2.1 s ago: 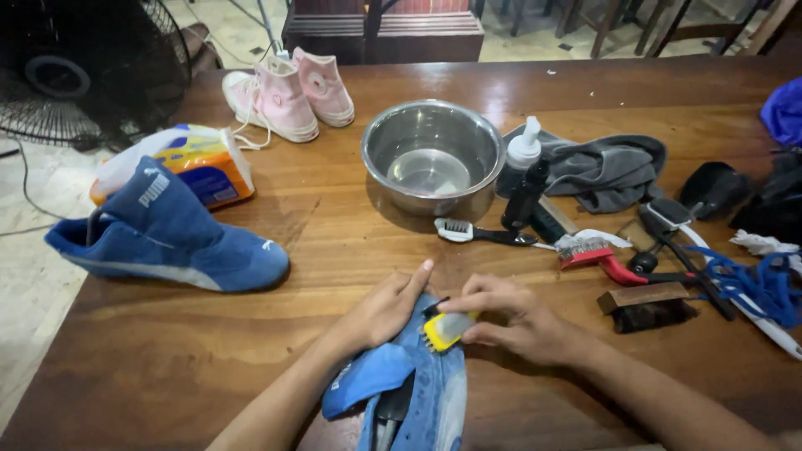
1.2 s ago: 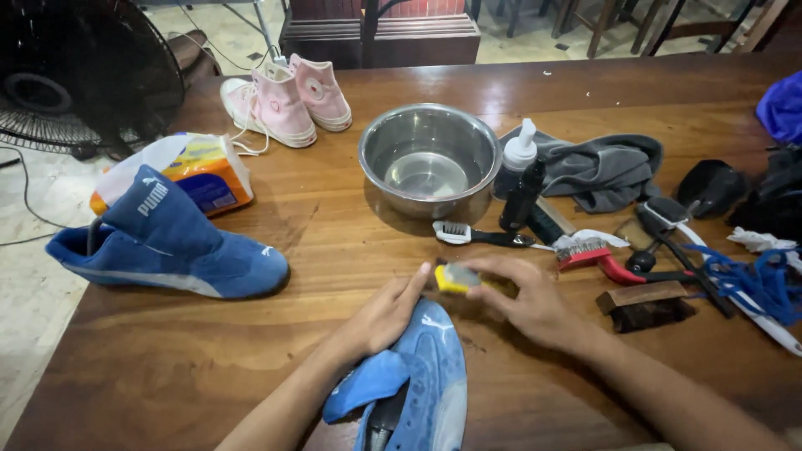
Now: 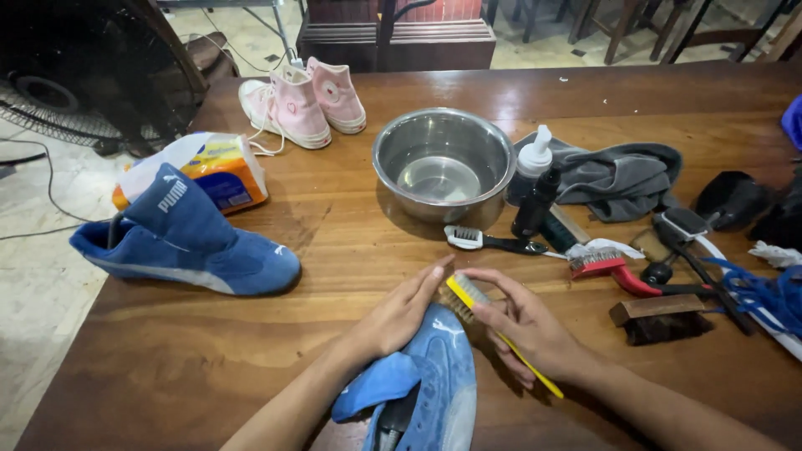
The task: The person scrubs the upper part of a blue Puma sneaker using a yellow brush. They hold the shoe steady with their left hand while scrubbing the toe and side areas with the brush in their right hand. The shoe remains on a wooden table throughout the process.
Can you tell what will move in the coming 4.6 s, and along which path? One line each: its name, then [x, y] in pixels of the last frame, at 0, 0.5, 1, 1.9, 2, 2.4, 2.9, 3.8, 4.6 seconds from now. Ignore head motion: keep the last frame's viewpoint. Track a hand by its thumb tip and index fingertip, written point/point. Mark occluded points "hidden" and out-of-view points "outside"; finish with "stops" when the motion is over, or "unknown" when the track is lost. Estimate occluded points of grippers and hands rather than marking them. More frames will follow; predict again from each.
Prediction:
yellow scrub brush: [474, 299] [472, 296] [462, 320] [458, 334] [471, 308] [465, 316] [468, 299] [465, 323] [476, 303]
right hand: [477, 310]/[456, 273] [467, 309]/[454, 272] [460, 341]/[444, 290] [461, 359]/[441, 310] [467, 327]/[453, 282] [466, 338]/[454, 286] [466, 314]/[455, 270] [465, 345]/[444, 297] [472, 321]/[462, 276]

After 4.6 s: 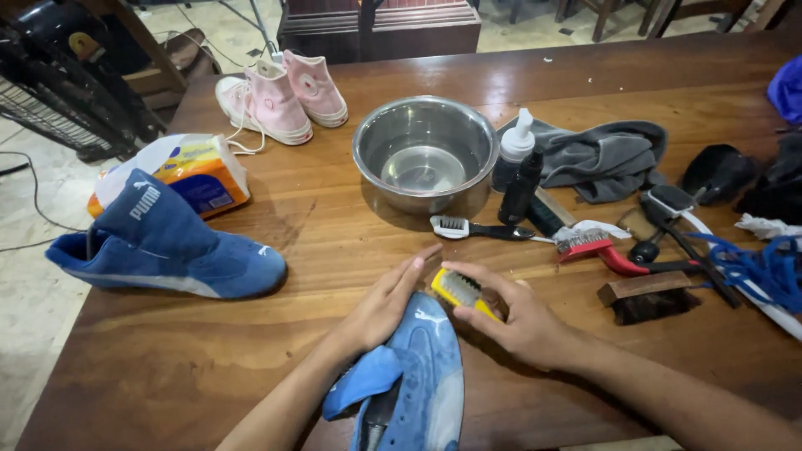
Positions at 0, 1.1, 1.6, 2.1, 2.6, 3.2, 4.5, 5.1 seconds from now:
yellow scrub brush: [462, 292] [445, 386] [449, 302] [448, 299] [450, 286] [470, 261] [430, 303] [433, 304]
blue Puma sneaker: [412, 378] [401, 376] [399, 379] [412, 377] [416, 383] [405, 371] [400, 357] [404, 353]
left hand: [421, 260]/[442, 246] [417, 260]/[446, 250] [419, 262]/[452, 255] [426, 259]/[448, 252] [421, 262]/[434, 252] [441, 287]/[432, 244] [416, 359]/[417, 351] [414, 352]/[418, 350]
right hand: [459, 310]/[447, 266] [466, 400]/[434, 373] [460, 320]/[441, 287] [454, 317]/[440, 285] [455, 300]/[435, 272] [468, 269]/[450, 240] [440, 315]/[414, 290] [442, 317]/[419, 293]

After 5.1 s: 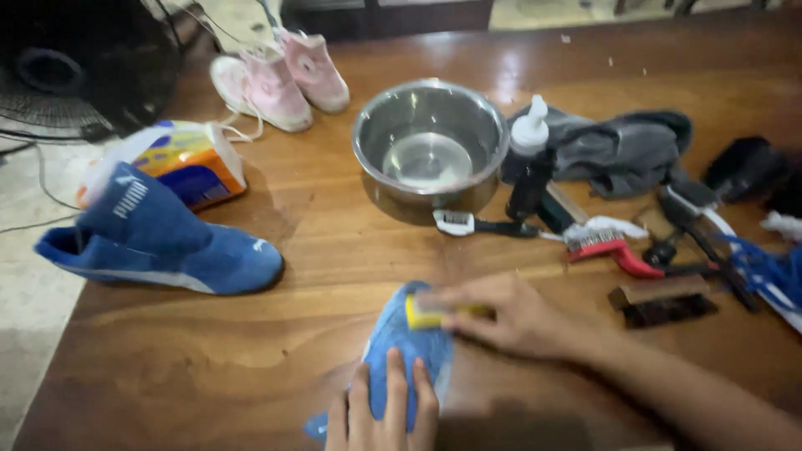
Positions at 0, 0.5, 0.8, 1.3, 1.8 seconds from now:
yellow scrub brush: [435, 312] [450, 268] [437, 274] [438, 294] [436, 319]
left hand: [413, 366]/[417, 364] [414, 373]/[415, 371] [415, 381]/[417, 368] stops
right hand: [445, 326]/[420, 300] [453, 283]/[434, 253] [438, 288]/[415, 260] [440, 304]/[416, 276] [441, 330]/[415, 305]

